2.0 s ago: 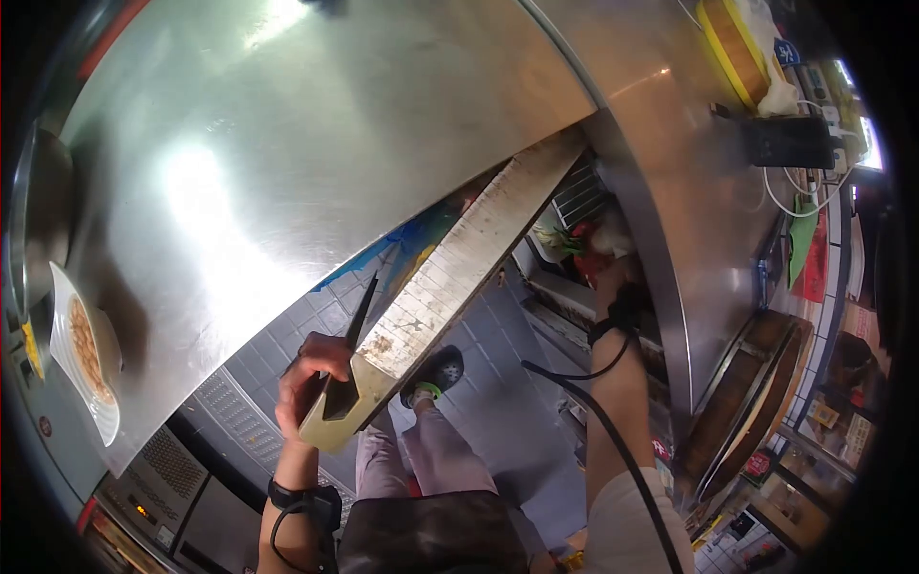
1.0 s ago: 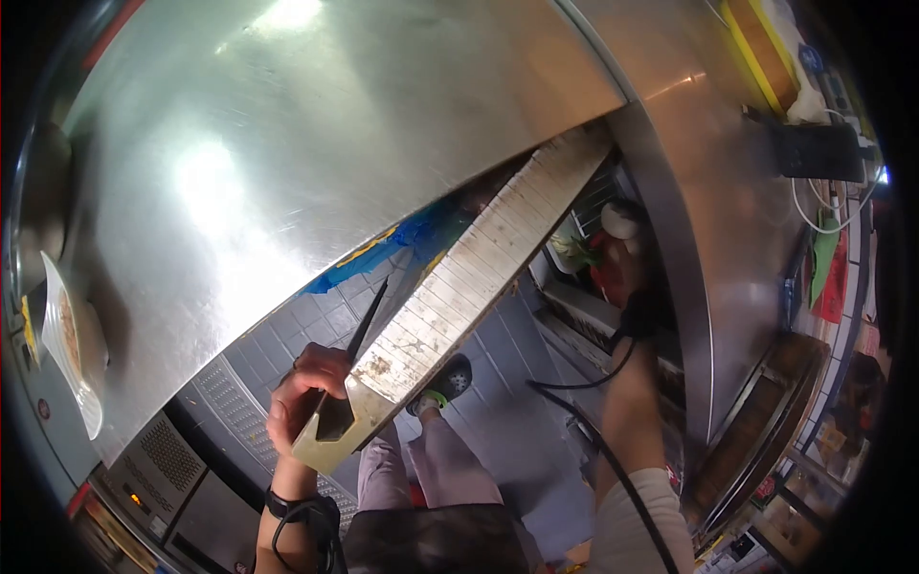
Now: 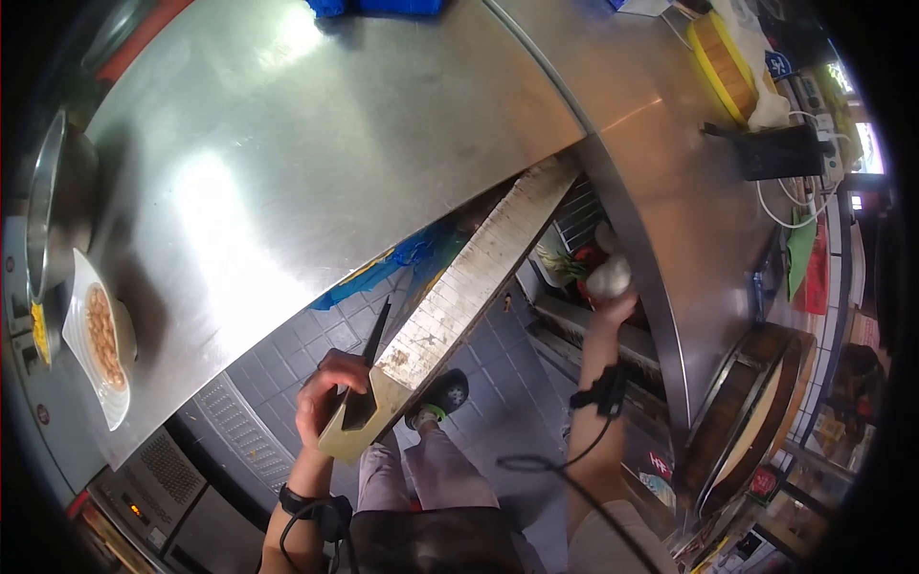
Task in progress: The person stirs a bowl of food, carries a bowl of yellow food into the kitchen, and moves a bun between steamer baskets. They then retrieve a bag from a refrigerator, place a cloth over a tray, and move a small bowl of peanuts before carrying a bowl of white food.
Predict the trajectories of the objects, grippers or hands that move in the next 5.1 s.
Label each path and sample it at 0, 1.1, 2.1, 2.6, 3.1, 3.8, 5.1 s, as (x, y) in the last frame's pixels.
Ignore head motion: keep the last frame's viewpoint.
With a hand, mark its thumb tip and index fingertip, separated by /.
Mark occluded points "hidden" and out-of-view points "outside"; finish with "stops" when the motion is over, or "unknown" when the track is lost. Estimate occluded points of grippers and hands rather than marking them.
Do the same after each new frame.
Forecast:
steel refrigerator door: (462, 294) (509, 338) hidden hidden hidden hidden hidden
plastic bags of white dough: (609, 273) (631, 42) stops
small yellow steamer basket with cloth: (732, 65) (732, 65) (732, 65) (727, 47) hidden (836, 407) (881, 247)
left hand: (306, 397)/(361, 392) (457, 467)/(471, 430) (811, 134)/(791, 130) (698, 20)/(673, 7) unknown
right hand: (628, 276)/(622, 262) (749, 321)/(754, 263) (746, 556)/(754, 546) (801, 510)/(806, 499) (827, 456)/(835, 439) (825, 470)/(836, 456) unknown

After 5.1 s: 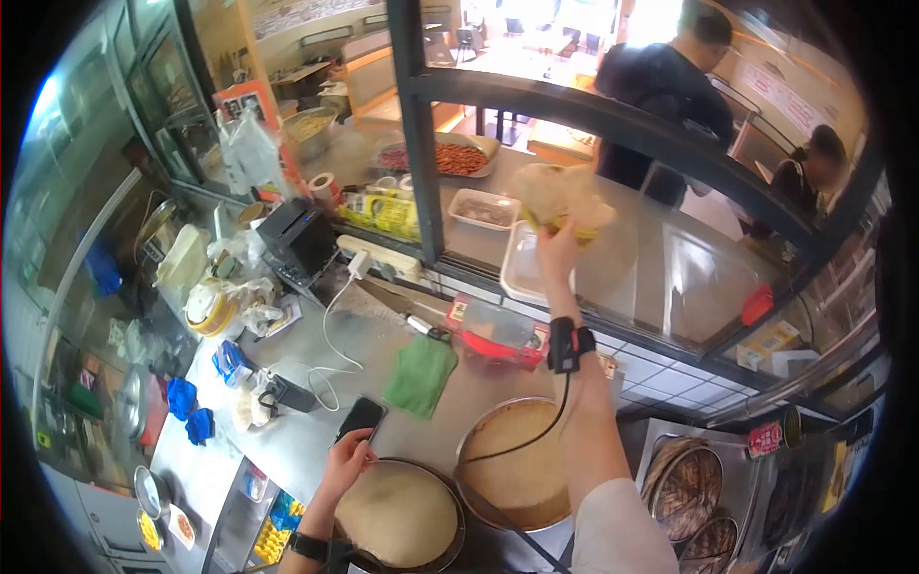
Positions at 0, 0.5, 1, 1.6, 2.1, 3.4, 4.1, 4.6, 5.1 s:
small yellow steamer basket with cloth: (563, 201) (657, 284) stops
lidded plastic container of dark food: (484, 211) (484, 211) (482, 209) (485, 212) (475, 229) (474, 229) (463, 223) (474, 230) (479, 215)
left hand: (366, 443)/(371, 432) (351, 442)/(355, 431) (285, 445)/(289, 438) (261, 480)/(265, 476) (269, 497)/(273, 493) (270, 463)/(274, 457) (270, 458)/(275, 452) (267, 468)/(272, 461) (270, 487)/(275, 483)
right hand: (546, 228)/(563, 220) (532, 222)/(553, 211) (484, 206)/(505, 197) (519, 199)/(519, 204) (512, 204)/(512, 214) (500, 237)/(502, 232) (449, 241)/(453, 224) (488, 228)/(505, 221) (497, 224)/(507, 219)

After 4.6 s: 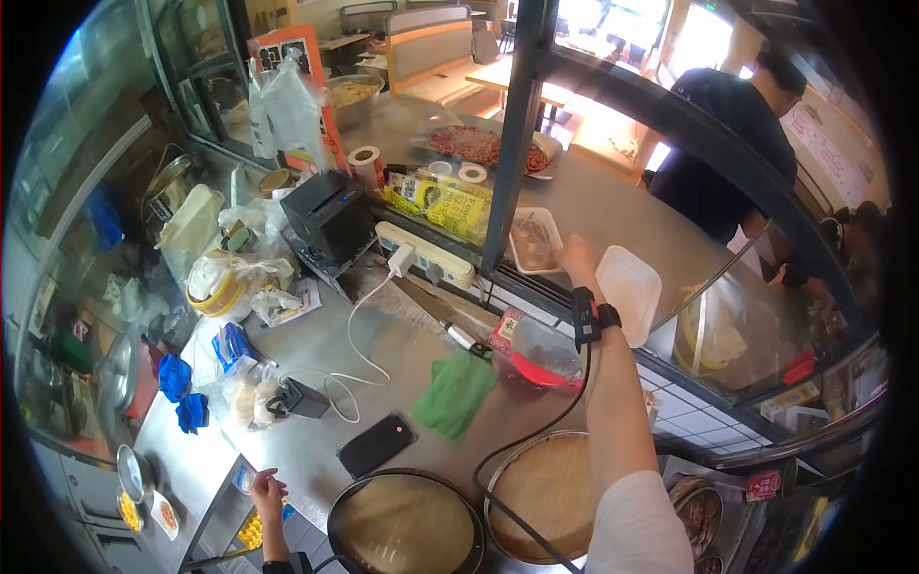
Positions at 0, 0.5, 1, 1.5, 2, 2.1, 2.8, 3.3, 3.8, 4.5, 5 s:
steel refrigerator door: hidden hidden hidden (307, 517) (305, 516) (304, 517) (254, 506) (253, 496) (264, 495) (263, 497) (270, 502)
lidded plastic container of dark food: (536, 240) (556, 228) (524, 525) outside outside outside (331, 505) hidden hidden hidden hidden
left hand: (270, 479)/(276, 472) (270, 496)/(275, 492) (299, 507)/(299, 500) (323, 549)/(330, 533) (335, 549)/(333, 525) (343, 554)/(341, 530) (245, 540)/(247, 540) (234, 534)/(239, 534) (248, 542)/(252, 541) (244, 541)/(249, 539) (263, 549)/(265, 548)
right hand: (553, 240)/(570, 235) (577, 243)/(584, 238) (560, 536)/(555, 510) outside outside outside (340, 524)/(347, 516) (359, 457)/(362, 450) (330, 460)/(336, 451) (377, 466)/(383, 464) (357, 497)/(359, 495)

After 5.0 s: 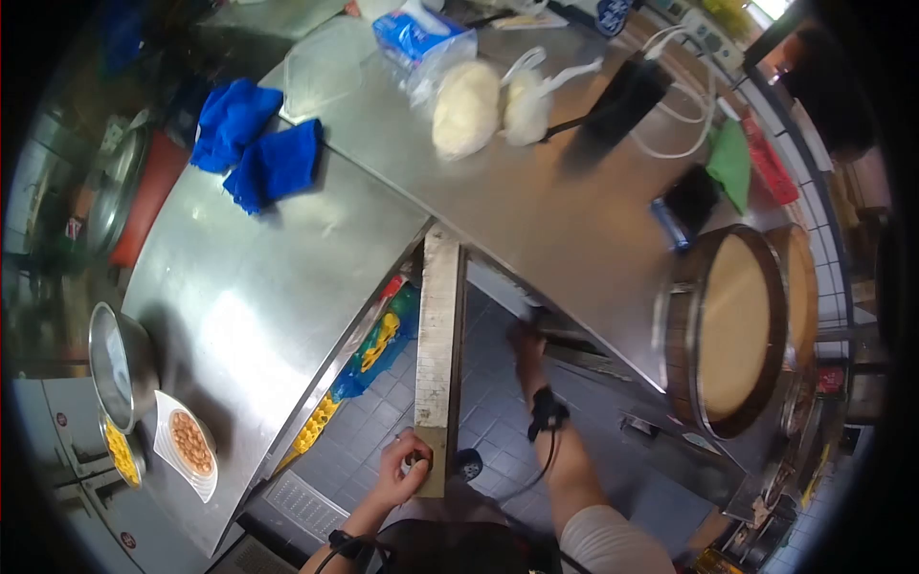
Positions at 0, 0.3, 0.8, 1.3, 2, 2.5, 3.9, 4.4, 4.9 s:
steel refrigerator door: (439, 352) (493, 335) hidden hidden hidden hidden hidden hidden hidden
left hand: (431, 464)/(427, 459) (553, 443)/(546, 436) (624, 419)/(619, 402) (692, 385)/(669, 367) (791, 380)/(787, 373) (848, 447)/(856, 430) unknown
right hand: (514, 336)/(517, 332) (539, 469)/(538, 466) (680, 501)/(677, 495) (800, 397)/(798, 390) (828, 327)/(831, 322) (848, 284)/(843, 279) unknown

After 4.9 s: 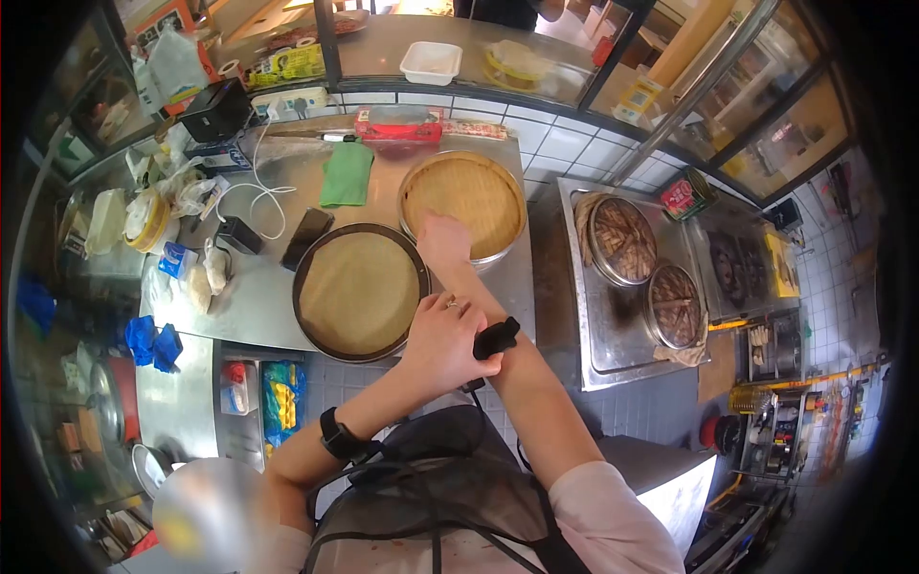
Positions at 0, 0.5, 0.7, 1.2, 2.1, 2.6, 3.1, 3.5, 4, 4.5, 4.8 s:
light bamboo steamer tray with steel rim: (462, 207) (462, 210) (464, 211) (594, 372) (652, 543) hidden hidden hidden hidden hidden hidden
dark-rimmed steamer tray with liner: (360, 291) (360, 291) (360, 291) (372, 292) (680, 521) (669, 544) stops
left hand: (491, 352)/(477, 330) (296, 334)/(297, 331) (304, 341)/(295, 339) (336, 344)/(336, 341) (666, 514)/(665, 500) (664, 537)/(662, 525) (658, 507)/(652, 497) (510, 468)/(506, 460) (277, 528)/(279, 520) (229, 533)/(232, 527) (229, 531)/(232, 526)
right hand: (424, 228)/(430, 226) (507, 251)/(530, 254) (493, 251)/(495, 259) (607, 431)/(603, 429) (633, 560)/(629, 559) (629, 572)/(627, 566) (613, 561)/(610, 556) (606, 508)/(603, 507) (456, 448)/(455, 442) (208, 452)/(213, 451) (190, 466)/(193, 463)

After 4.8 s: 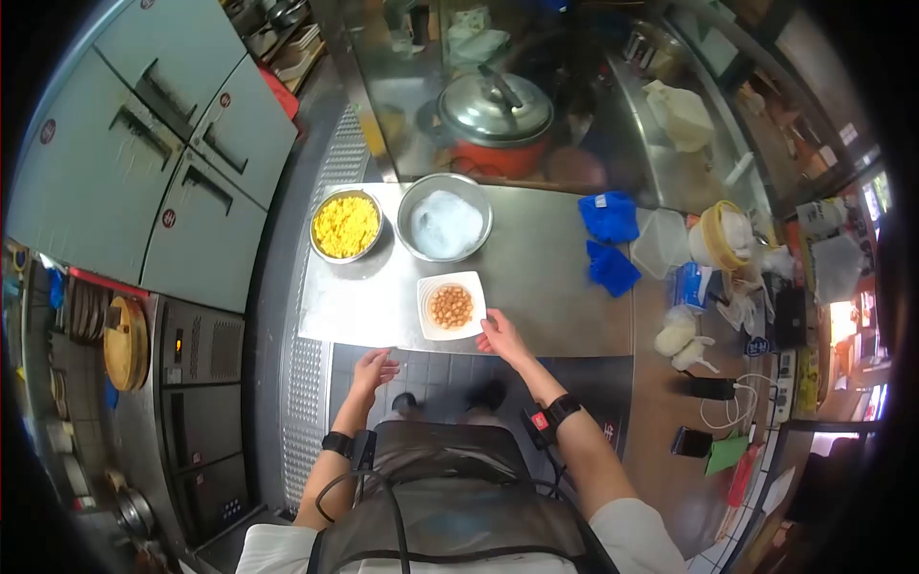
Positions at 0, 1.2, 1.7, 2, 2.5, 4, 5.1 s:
white square dish of peanuts: (451, 306) (541, 517) outside outside outside outside hidden
left hand: (385, 355)/(390, 352) (525, 511)/(528, 508) outside outside outside (460, 473)/(464, 467) (339, 314)/(343, 310)
right hand: (484, 321)/(483, 315) (536, 533)/(539, 525) outside outside outside outside (478, 241)/(474, 239)

